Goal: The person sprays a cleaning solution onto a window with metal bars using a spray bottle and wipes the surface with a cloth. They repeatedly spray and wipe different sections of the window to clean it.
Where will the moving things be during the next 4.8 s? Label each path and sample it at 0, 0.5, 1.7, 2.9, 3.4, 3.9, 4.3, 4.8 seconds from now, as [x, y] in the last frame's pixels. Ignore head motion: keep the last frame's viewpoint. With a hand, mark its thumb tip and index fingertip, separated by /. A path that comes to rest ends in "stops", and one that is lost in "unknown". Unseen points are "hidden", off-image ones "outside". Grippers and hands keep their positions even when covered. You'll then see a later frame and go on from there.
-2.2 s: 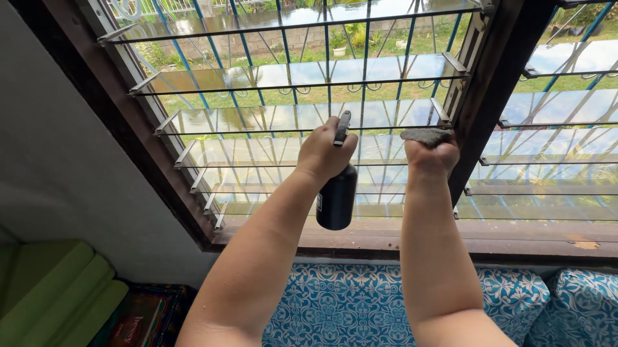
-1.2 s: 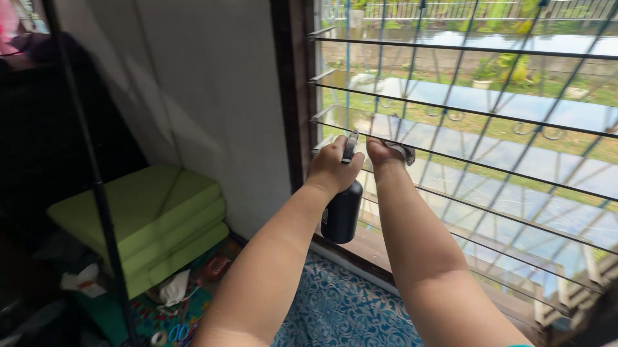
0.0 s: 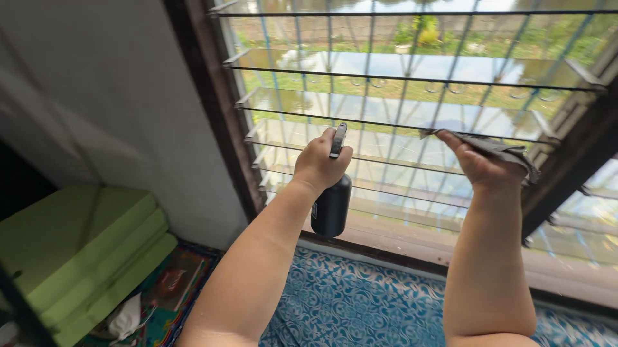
black spray bottle: [331, 199] [424, 238] [344, 232] [361, 225] [376, 231] [335, 212] [286, 202] [251, 212]
grey-brown cleaning cloth: [488, 148] [608, 231] [444, 193] [532, 209] [484, 182] [391, 159] [328, 142] [275, 132]
left hand: [346, 149]/[338, 143] [458, 191]/[444, 181] [358, 179]/[346, 181] [375, 177]/[363, 174] [394, 182]/[384, 178] [346, 164]/[335, 160] [290, 155]/[282, 153] [250, 165]/[244, 162]
right hand: [522, 130]/[484, 103] outside/[599, 196] [452, 185]/[432, 170] [530, 198]/[535, 176] [461, 164]/[489, 153] [355, 167]/[386, 135] [297, 167]/[317, 123] [255, 156]/[259, 114]

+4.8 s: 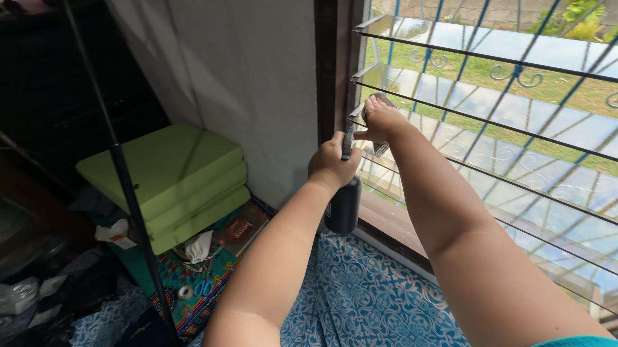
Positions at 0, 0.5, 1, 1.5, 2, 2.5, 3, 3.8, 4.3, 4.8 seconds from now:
black spray bottle: [343, 198] [349, 200] [415, 219] [495, 257] [481, 246] [435, 229] [479, 257] [452, 246] [341, 236] [349, 233]
grey-brown cleaning cloth: [380, 120] [366, 117] [511, 184] outside [554, 247] [459, 179] [611, 238] [519, 195] [386, 137] [397, 149]
left hand: [356, 150]/[348, 145] [361, 151]/[352, 147] [438, 172]/[427, 168] [538, 215]/[521, 205] [525, 204]/[508, 193] [468, 183]/[454, 167] [521, 213]/[505, 204] [490, 200]/[477, 191] [359, 185]/[351, 172] [368, 181]/[359, 173]
right hand: [352, 141]/[368, 97] [364, 146]/[353, 123] [493, 206]/[493, 182] outside [616, 267]/[586, 229] [488, 170]/[474, 151] outside [555, 202]/[552, 177] [409, 127]/[402, 110] [427, 150]/[403, 128]

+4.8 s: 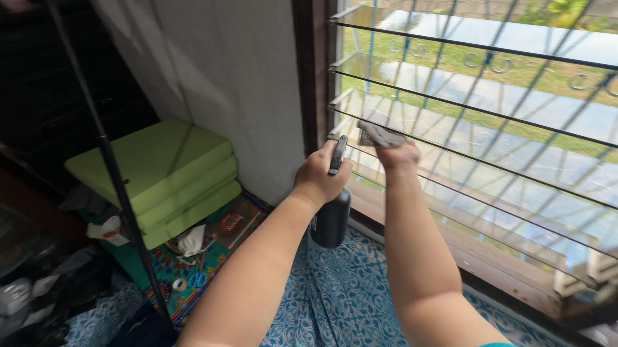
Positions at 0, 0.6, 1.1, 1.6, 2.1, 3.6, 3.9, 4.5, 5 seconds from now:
black spray bottle: [330, 211] [431, 247] [514, 320] [472, 303] [409, 256] [436, 266] [418, 252] [336, 204] [324, 206]
grey-brown cleaning cloth: [381, 135] [603, 258] outside [579, 291] [471, 219] [606, 250] [555, 236] [393, 143] [361, 130]
left hand: [348, 160]/[340, 153] [464, 205]/[455, 198] [577, 291]/[558, 276] [517, 262]/[501, 254] [434, 209]/[420, 205] [461, 221]/[452, 215] [439, 209]/[432, 201] [344, 159]/[337, 154] [327, 160]/[321, 159]
right hand: [410, 135]/[387, 115] outside outside outside/[591, 261] [503, 207]/[474, 191] [554, 235]/[591, 231] [488, 204]/[518, 205] [343, 151]/[367, 132] [328, 149]/[335, 123]

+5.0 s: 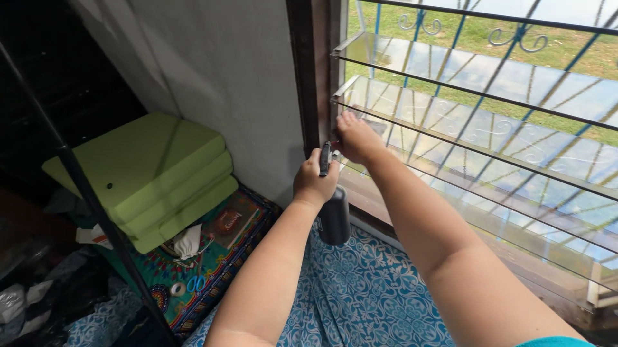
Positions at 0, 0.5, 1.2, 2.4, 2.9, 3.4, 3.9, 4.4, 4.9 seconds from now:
black spray bottle: [332, 209] [370, 217] [459, 258] [332, 219] [419, 243] [448, 261] [404, 242] [460, 269] [429, 257]
grey-brown cleaning cloth: [368, 123] [419, 163] outside [366, 144] [551, 231] [522, 260] [422, 195] [578, 266] [486, 220]
left hand: [334, 160]/[327, 158] [379, 170]/[370, 165] [486, 213]/[473, 201] [337, 172]/[331, 165] [442, 198]/[435, 186] [480, 218]/[468, 206] [426, 197]/[415, 181] [493, 227]/[484, 215] [457, 211]/[451, 201]
right hand: [333, 144]/[340, 116] [398, 191]/[396, 172] [601, 242]/[608, 250] [349, 160]/[343, 150] [543, 234]/[536, 223] [556, 266]/[529, 239] [452, 189]/[426, 172] outside [523, 210]/[520, 189]

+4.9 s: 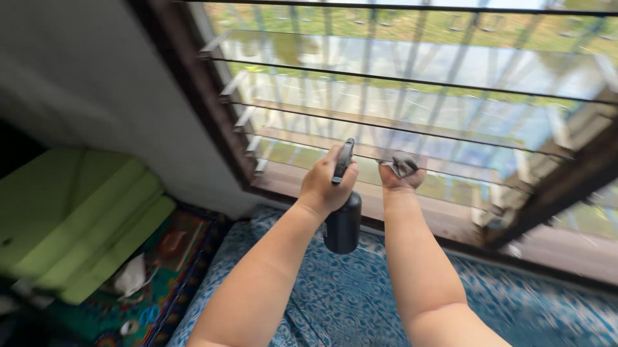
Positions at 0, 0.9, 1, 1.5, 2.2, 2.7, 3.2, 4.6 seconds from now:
black spray bottle: [342, 215] [270, 229] [286, 229] [401, 267] [360, 248] [296, 217] [327, 231] [243, 240]
grey-brown cleaning cloth: [400, 164] [324, 142] [366, 148] [495, 234] [427, 203] [357, 182] [446, 199] [256, 152]
left hand: [354, 165]/[350, 158] [267, 178]/[263, 175] [286, 181]/[282, 177] [432, 229]/[427, 214] [374, 202]/[366, 200] [288, 171]/[280, 174] [333, 186]/[324, 183] [232, 192]/[228, 194]
right hand: [426, 146]/[418, 128] [335, 131]/[310, 127] [383, 137]/[356, 131] [531, 224]/[482, 203] [458, 185]/[415, 173] [380, 164]/[343, 157] [468, 186]/[445, 171] [242, 163]/[243, 130]

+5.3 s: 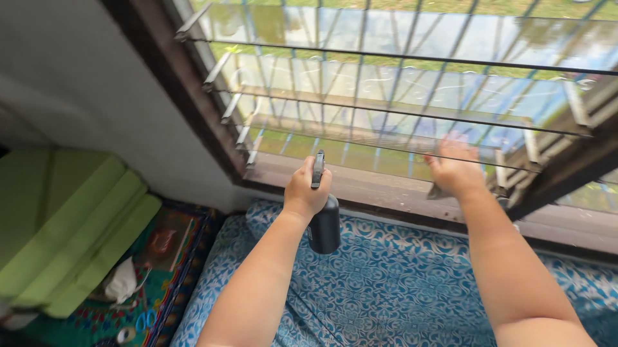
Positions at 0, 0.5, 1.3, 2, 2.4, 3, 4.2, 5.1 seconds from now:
black spray bottle: [323, 218] [340, 219] [251, 234] [355, 222] [373, 220] [373, 221] [299, 230] [382, 243]
grey-brown cleaning cloth: [442, 181] [454, 181] [455, 197] [456, 213] [394, 177] [457, 186] [359, 165] hidden
left hand: [327, 171]/[319, 167] [347, 173]/[340, 170] [242, 184]/[237, 185] [367, 176]/[359, 172] [390, 179]/[383, 170] [387, 178]/[381, 174] [300, 186]/[295, 182] [401, 204]/[395, 197]
right hand: [427, 156]/[445, 134] [428, 162]/[459, 144] [250, 151]/[242, 124] [477, 192]/[457, 184] [419, 168]/[395, 153] [485, 183]/[473, 159] [368, 146]/[341, 142] [377, 176]/[397, 163]

